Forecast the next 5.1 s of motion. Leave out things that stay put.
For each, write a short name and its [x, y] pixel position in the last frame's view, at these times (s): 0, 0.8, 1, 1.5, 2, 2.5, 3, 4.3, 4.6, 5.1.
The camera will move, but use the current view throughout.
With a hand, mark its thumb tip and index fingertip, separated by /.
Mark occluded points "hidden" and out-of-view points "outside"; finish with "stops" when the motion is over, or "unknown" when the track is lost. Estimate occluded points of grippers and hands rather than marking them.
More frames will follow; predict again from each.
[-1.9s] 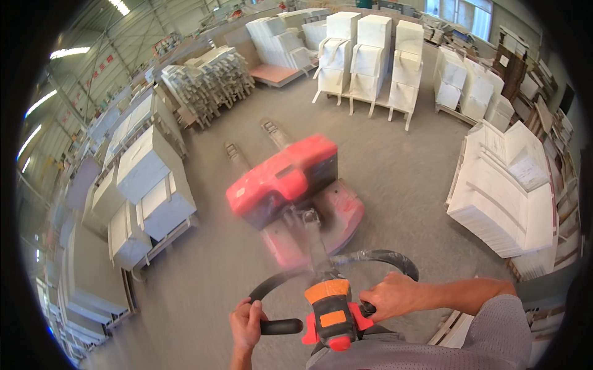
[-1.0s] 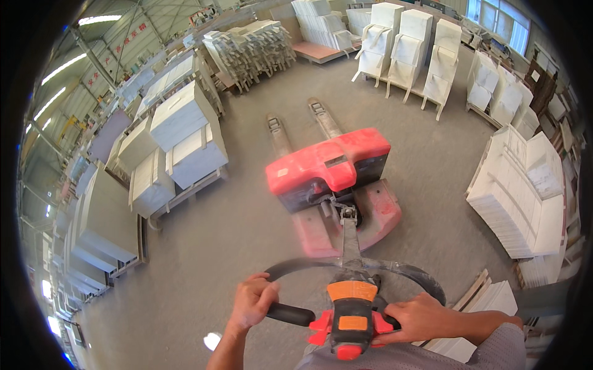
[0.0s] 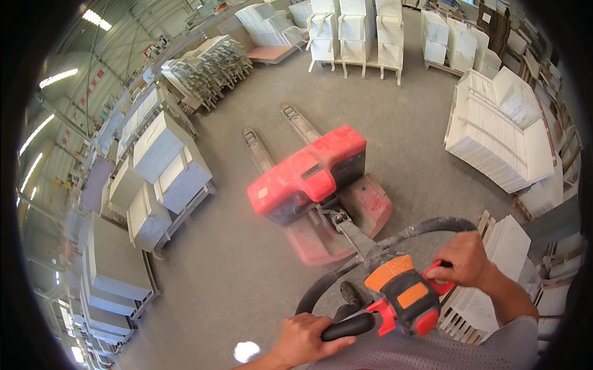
red electric pallet jack: [320, 190] [367, 147] [362, 142] [299, 140] [215, 164] [190, 137] [194, 200] [306, 189] [317, 183] [288, 181]
left hand: [350, 338]/[330, 329] [462, 226]/[441, 230] [458, 207]/[440, 213] [401, 189]/[383, 194] [260, 194]/[260, 206] [188, 206]/[196, 211] [203, 224]/[208, 230] [256, 187]/[248, 204] [269, 182]/[256, 202] [243, 189]/[234, 208]
right hand: [425, 277]/[441, 264] [456, 146]/[457, 137] [448, 133]/[449, 126] [392, 116]/[395, 111] [296, 139]/[304, 137] [230, 156]/[242, 150] [244, 192]/[255, 187] [279, 194]/[280, 195] [289, 194]/[290, 196] [272, 180]/[274, 182]

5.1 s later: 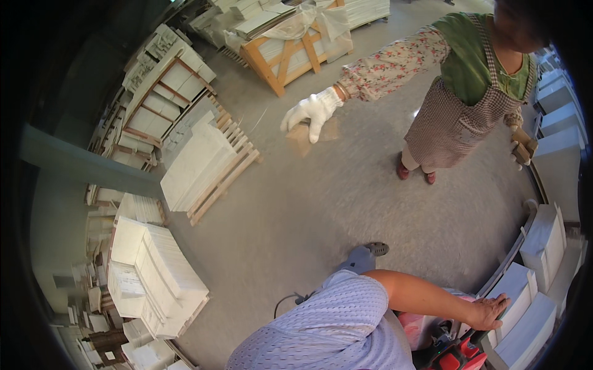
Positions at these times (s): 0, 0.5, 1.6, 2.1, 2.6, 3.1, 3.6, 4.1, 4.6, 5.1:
left hand: [495, 326]/[506, 298] [552, 312]/[558, 289] unknown
right hand: [462, 344]/[459, 340] outside/[504, 367] unknown

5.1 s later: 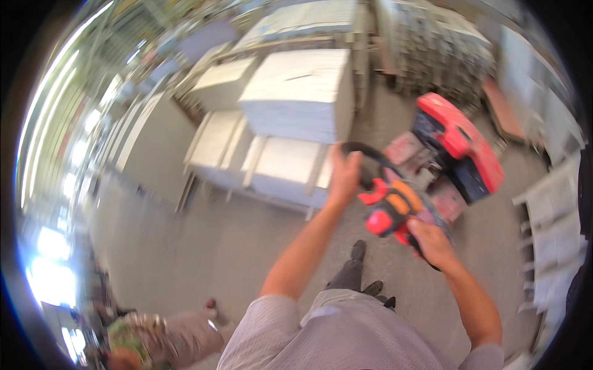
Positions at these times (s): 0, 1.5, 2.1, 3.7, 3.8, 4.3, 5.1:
red electric pallet jack: [449, 151] [469, 122] [440, 81] [445, 43] [445, 43] [453, 50] [456, 51]
left hand: [355, 153]/[340, 144] [368, 128]/[358, 128] [378, 100]/[372, 108] [408, 52]/[407, 56] [408, 51]/[407, 56] [418, 49]/[416, 55] [421, 48]/[418, 53]
right hand: [412, 221]/[407, 241] [468, 146]/[452, 144] [426, 120]/[428, 140] [443, 63]/[440, 67] [444, 63]/[441, 66] [450, 59]/[443, 65] [455, 62]/[448, 62]

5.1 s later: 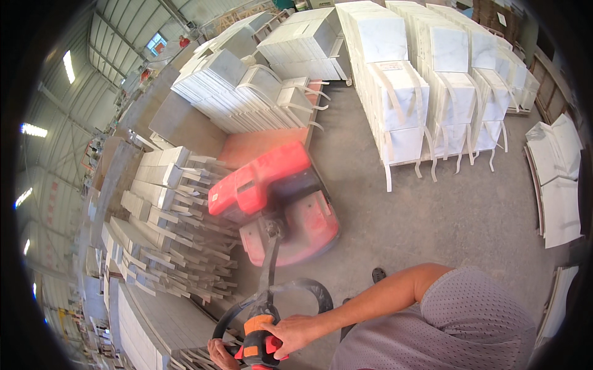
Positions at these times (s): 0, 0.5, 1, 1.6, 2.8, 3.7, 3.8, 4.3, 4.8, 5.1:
red electric pallet jack: [255, 202] [249, 208] [238, 208] [239, 193] [233, 189] [230, 188] [226, 187] [221, 194] [231, 186] [244, 174]
left hand: [217, 342]/[226, 349] [215, 343]/[223, 349] [206, 334]/[214, 340] [208, 318]/[215, 326] [200, 314]/[208, 320] [199, 307]/[208, 314] [198, 306]/[206, 312] [196, 309]/[204, 315] [194, 304]/[203, 310] [196, 300]/[204, 306]
right hand: [277, 356]/[266, 321] [259, 346]/[271, 325] [245, 337]/[254, 316] [255, 327]/[258, 301] [236, 311]/[243, 297] [238, 301]/[240, 285] [237, 304]/[238, 282] [235, 308]/[240, 287] [240, 306]/[251, 285] [242, 300]/[251, 278]

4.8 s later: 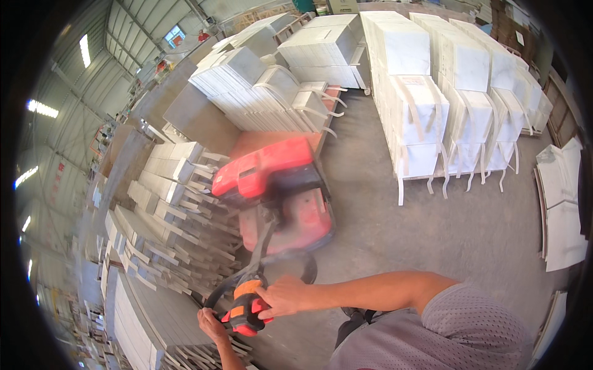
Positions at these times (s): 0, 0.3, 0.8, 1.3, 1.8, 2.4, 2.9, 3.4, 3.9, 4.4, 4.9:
red electric pallet jack: [255, 189] [268, 177] [268, 168] [275, 156] [292, 131] [286, 131] [287, 125] [288, 125] [297, 124] [296, 119] [282, 150]
left hand: [205, 309]/[213, 315] [208, 306]/[216, 312] [201, 291]/[203, 296] [229, 294]/[230, 301] [309, 268]/[311, 274] [306, 267]/[309, 271] [319, 249]/[323, 253] [325, 247]/[330, 252] [325, 236]/[329, 243] [323, 220]/[340, 232] [285, 275]/[304, 285]
right hand: [261, 316]/[272, 294] [265, 311]/[272, 287] [262, 294]/[283, 288] [291, 256]/[305, 260] [374, 166]/[380, 173] [366, 166]/[374, 172] [376, 153]/[367, 155] [387, 163]/[358, 162] [389, 160]/[362, 164] [379, 167]/[352, 163] [372, 221]/[336, 209]

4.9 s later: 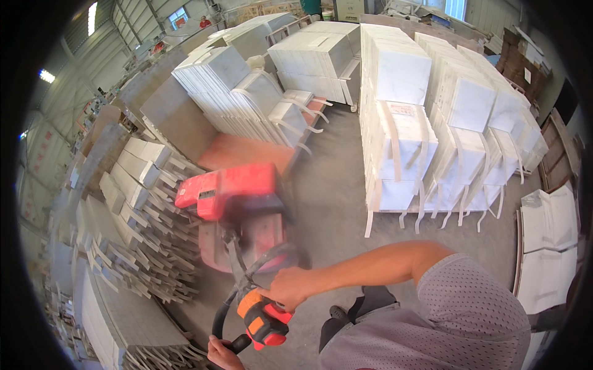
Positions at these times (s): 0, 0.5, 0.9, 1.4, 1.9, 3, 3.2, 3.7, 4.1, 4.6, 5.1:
red electric pallet jack: [216, 209] [196, 277] [213, 328] outside outside hidden hidden hidden hidden hidden hidden
left hand: [208, 336]/[227, 344] outside outside outside outside unknown
right hand: [295, 311]/[262, 288] outside/[242, 359] outside outside unknown

